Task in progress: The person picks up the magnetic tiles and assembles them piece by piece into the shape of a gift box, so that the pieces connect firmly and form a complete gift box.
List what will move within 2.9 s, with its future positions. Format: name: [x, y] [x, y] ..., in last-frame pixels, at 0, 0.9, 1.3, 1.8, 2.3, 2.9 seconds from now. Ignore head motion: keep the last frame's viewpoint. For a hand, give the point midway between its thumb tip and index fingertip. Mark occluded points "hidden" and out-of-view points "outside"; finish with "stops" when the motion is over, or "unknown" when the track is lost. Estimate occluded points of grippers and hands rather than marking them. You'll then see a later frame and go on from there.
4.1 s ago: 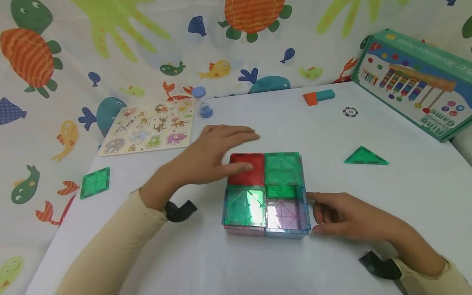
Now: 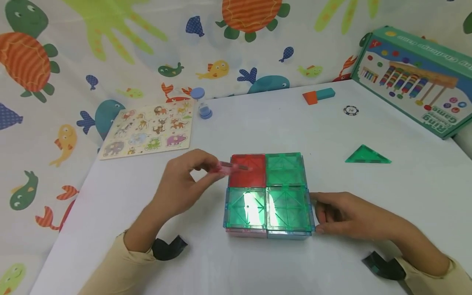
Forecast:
pink triangular magnetic tile: [232, 167] [247, 183] stops
green triangular magnetic tile: [367, 156] [367, 156] [366, 155] [355, 155] [306, 173] [264, 186]
left hand: [216, 171] [221, 191] [221, 207] [219, 207] stops
right hand: [307, 217] [330, 181] [366, 155] [361, 161] [311, 173] [276, 193]

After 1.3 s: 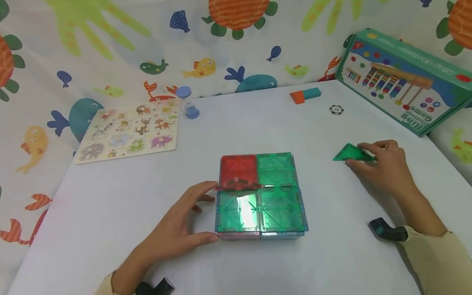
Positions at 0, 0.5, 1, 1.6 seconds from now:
green triangular magnetic tile: [353, 153] [343, 154] [300, 174] [258, 188]
right hand: [352, 153] [348, 159] [304, 174] [269, 194]

